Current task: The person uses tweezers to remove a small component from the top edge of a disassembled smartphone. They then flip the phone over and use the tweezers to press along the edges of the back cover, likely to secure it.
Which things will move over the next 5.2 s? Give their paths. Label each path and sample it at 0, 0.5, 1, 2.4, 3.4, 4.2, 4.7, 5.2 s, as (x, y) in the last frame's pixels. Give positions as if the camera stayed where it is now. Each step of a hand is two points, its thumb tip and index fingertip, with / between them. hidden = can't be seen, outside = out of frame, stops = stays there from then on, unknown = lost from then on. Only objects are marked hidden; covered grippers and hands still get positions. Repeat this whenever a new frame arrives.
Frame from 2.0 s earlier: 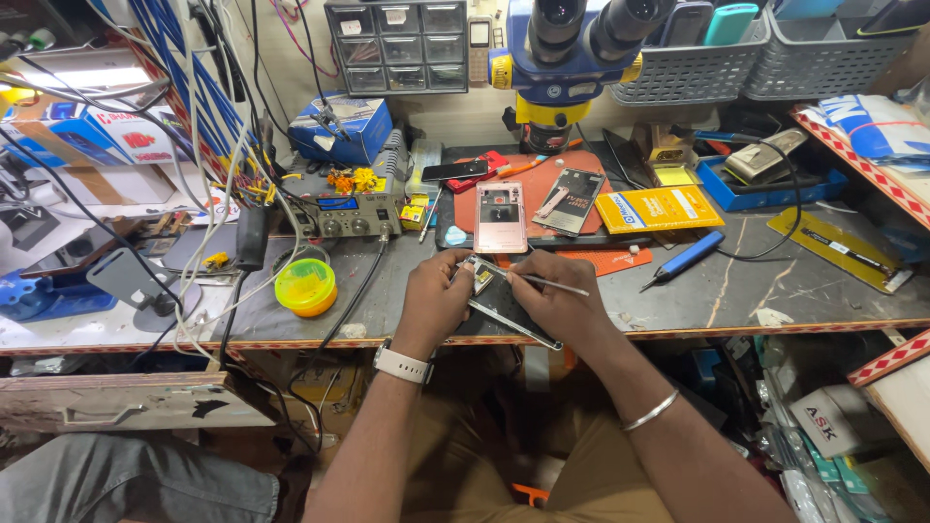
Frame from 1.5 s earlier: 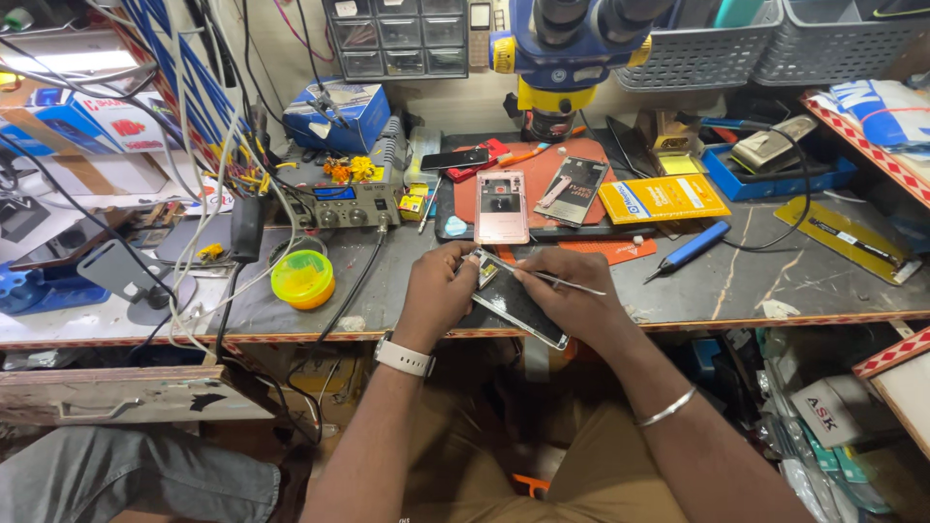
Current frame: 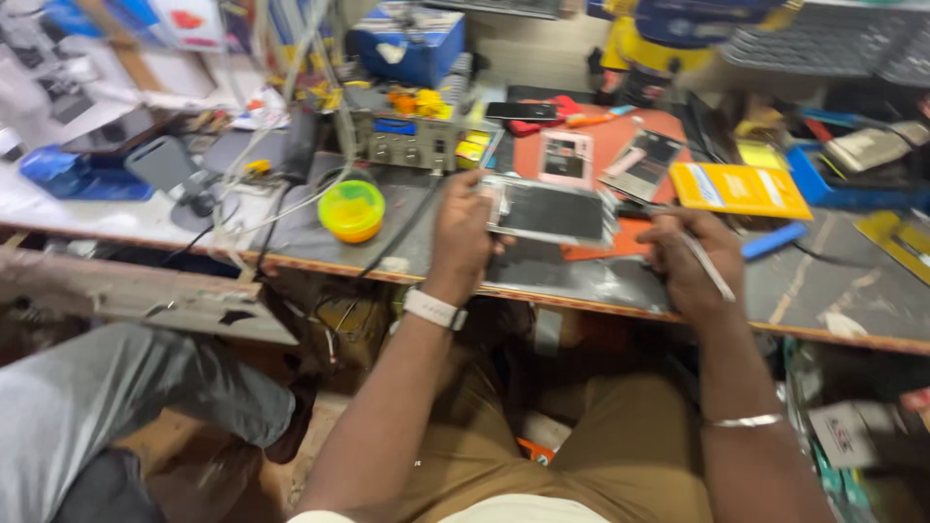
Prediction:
disassembled smartphone body: (548, 212) (492, 159) (533, 166) (453, 181) (528, 187) (523, 200) (502, 196) (504, 195)
metal tweezers: (705, 266) (702, 267) (701, 270) (592, 288) (592, 283) (581, 305) stops
small pink end strip: (626, 158) (626, 158) (626, 158) (626, 158) (626, 158) (635, 186) (585, 220) (532, 256)
left hand: (489, 194)/(491, 176) (475, 196)/(443, 179) (504, 212)/(495, 196) (491, 206)/(483, 181) (498, 157)/(555, 173) (488, 181)/(544, 182) (474, 183)/(520, 172) (458, 186)/(523, 168)
right hand: (667, 232)/(660, 228) (648, 242)/(655, 227) (646, 242)/(652, 229) (597, 288)/(598, 251) (591, 278)/(608, 242) (619, 187)/(628, 174) (638, 170)/(633, 169) (559, 252)/(566, 234)

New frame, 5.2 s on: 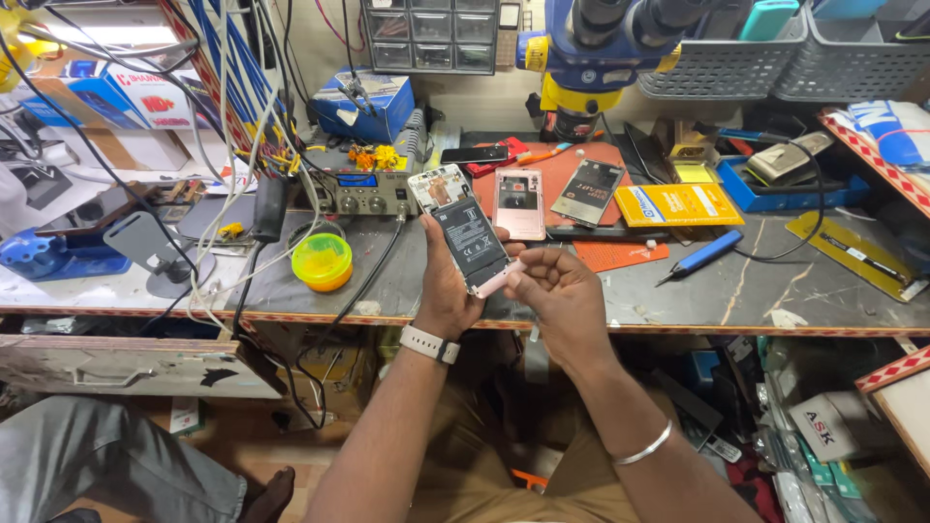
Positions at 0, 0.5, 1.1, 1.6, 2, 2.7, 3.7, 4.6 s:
disassembled smartphone body: (462, 228) (457, 227) (456, 224) (480, 220) (517, 194) (530, 192) stops
small pink end strip: (497, 280) (489, 276) (487, 277) (503, 272) (536, 251) stops
left hand: (418, 224)/(477, 203) (416, 223)/(482, 217) (414, 226)/(479, 212) (458, 227)/(486, 217) (520, 257)/(505, 204) (530, 259)/(516, 209) (541, 256)/(519, 216) (519, 227)/(513, 222)
right hand: (516, 273)/(520, 256) (496, 278)/(510, 258) (498, 267)/(503, 256) (523, 260)/(524, 257) (558, 243)/(558, 235) (571, 243)/(569, 234) (566, 234)/(565, 230) (567, 242)/(568, 236)

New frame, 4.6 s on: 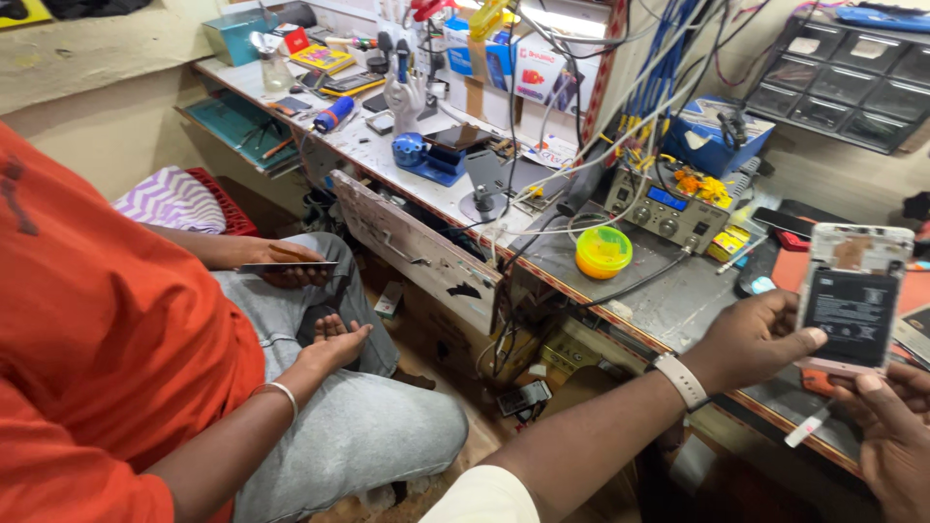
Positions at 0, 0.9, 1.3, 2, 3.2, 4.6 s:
disassembled smartphone body: (852, 301) (786, 291) (767, 291) (765, 294) (777, 307) (801, 310)
metal tweezers: (811, 423) (826, 410) (843, 430) stops
pink phone back cover: (846, 306) (846, 306) (846, 306) (874, 308) (814, 300) (806, 309)
small pink end strip: (840, 369) (800, 352) (786, 345) (786, 349) hidden hidden
left hand: (832, 335)/(821, 326) (778, 294)/(773, 281) (751, 311)/(765, 285) (749, 293)/(750, 285) (784, 327)/(783, 300) (795, 320)/(803, 316)
right hand: (869, 381)/(871, 375) (876, 374)/(873, 375) (867, 349)/(891, 330) (912, 344)/(913, 342) (800, 356)/(861, 338) (783, 379)/(833, 334)

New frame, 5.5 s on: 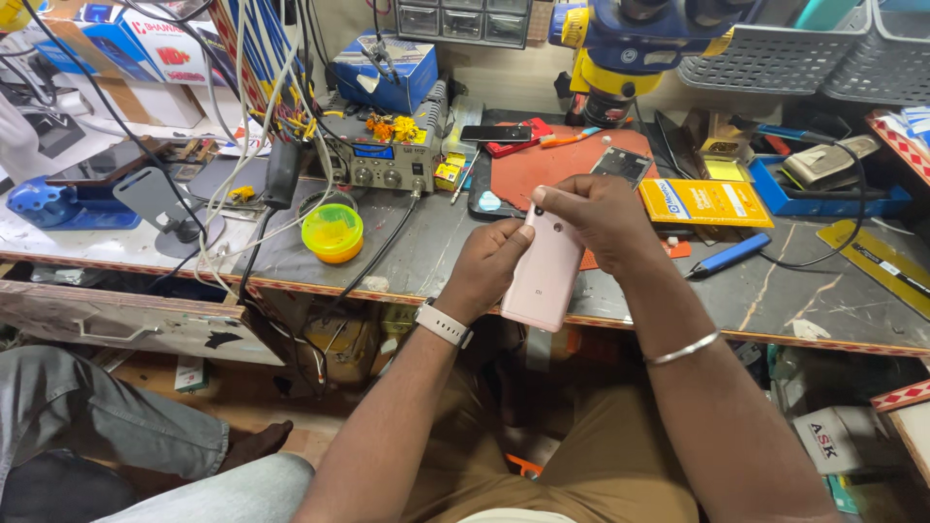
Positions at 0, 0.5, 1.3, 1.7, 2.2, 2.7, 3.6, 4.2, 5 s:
disassembled smartphone body: (543, 267) (535, 253) (566, 202) (558, 215) (553, 244) (554, 252) (536, 245) (511, 234) (502, 255)
pink phone back cover: (543, 267) (535, 253) (566, 202) (558, 215) (553, 244) (556, 248) (536, 242) (513, 226) (507, 256)
left hand: (530, 228)/(544, 245) (516, 223)/(534, 238) (542, 242)/(543, 227) (529, 226)/(534, 230) (514, 220)/(525, 237) (520, 233)/(511, 197) (536, 246)/(529, 236) (529, 236)/(515, 217) (509, 216)/(536, 236)
right hand: (544, 192)/(545, 205) (576, 189)/(569, 222) (596, 236)/(584, 236) (592, 253)/(583, 245) (591, 246)/(576, 248) (585, 237)/(568, 255) (580, 247)/(581, 242) (550, 235)/(547, 232) (526, 245)/(548, 194)

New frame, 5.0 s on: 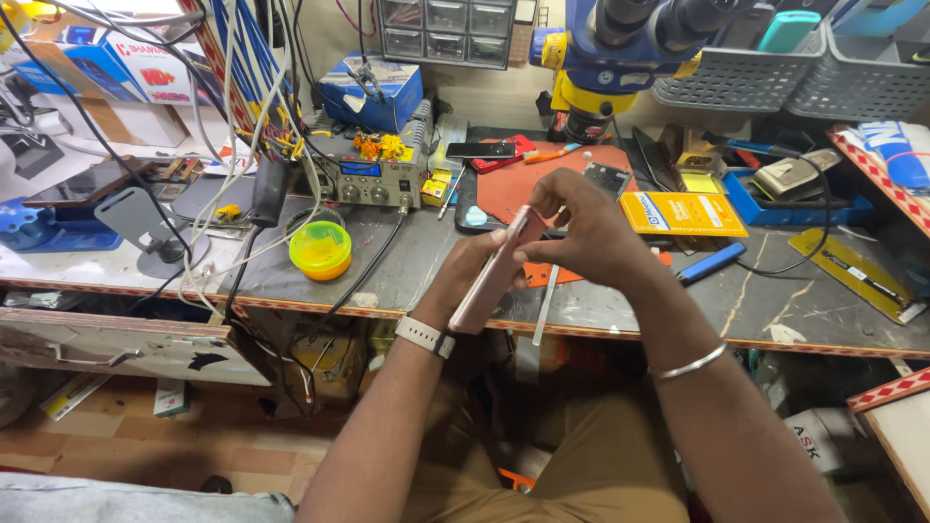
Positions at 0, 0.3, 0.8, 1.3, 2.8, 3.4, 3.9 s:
disassembled smartphone body: (493, 269) (493, 273) (491, 276) (481, 250) (507, 277) (495, 265) (488, 260)
pink phone back cover: (497, 270) (497, 276) (495, 280) (494, 249) (509, 277) (496, 266) (488, 260)
left hand: (498, 230)/(525, 250) (504, 239)/(528, 254) (510, 240)/(533, 256) (466, 208)/(488, 198) (511, 230)/(547, 242) (486, 216)/(539, 229) (459, 214)/(500, 219)
right hand: (516, 259)/(536, 209) (520, 264)/(545, 216) (523, 264)/(552, 222) (498, 264)/(520, 233) (534, 269)/(567, 242) (519, 238)/(544, 229) (500, 224)/(501, 233)

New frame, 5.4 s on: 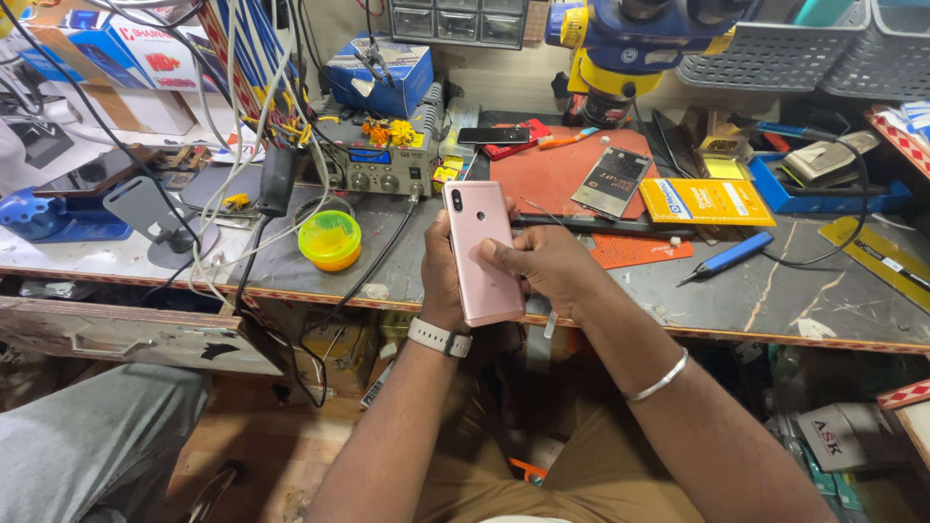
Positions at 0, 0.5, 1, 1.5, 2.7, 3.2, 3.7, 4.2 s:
disassembled smartphone body: (482, 253) (478, 249) (485, 249) (481, 245) (496, 245) (518, 258) (509, 248) (511, 233)
pink phone back cover: (482, 253) (492, 245) (497, 245) (505, 230) (498, 245) (518, 258) (509, 248) (512, 233)
left hand: (438, 213)/(493, 197) (457, 209)/(478, 186) (466, 210)/(473, 172) (459, 204)/(470, 171) (473, 215)/(504, 215) (495, 220)/(521, 225) (477, 215)/(503, 216) (484, 211)/(510, 218)
right hand: (485, 247)/(505, 267) (484, 270)/(504, 246) (492, 270)/(515, 232) (497, 260)/(527, 220) (487, 273)/(504, 212) (545, 190)/(540, 211) (538, 252)/(537, 260) (562, 234)/(555, 234)

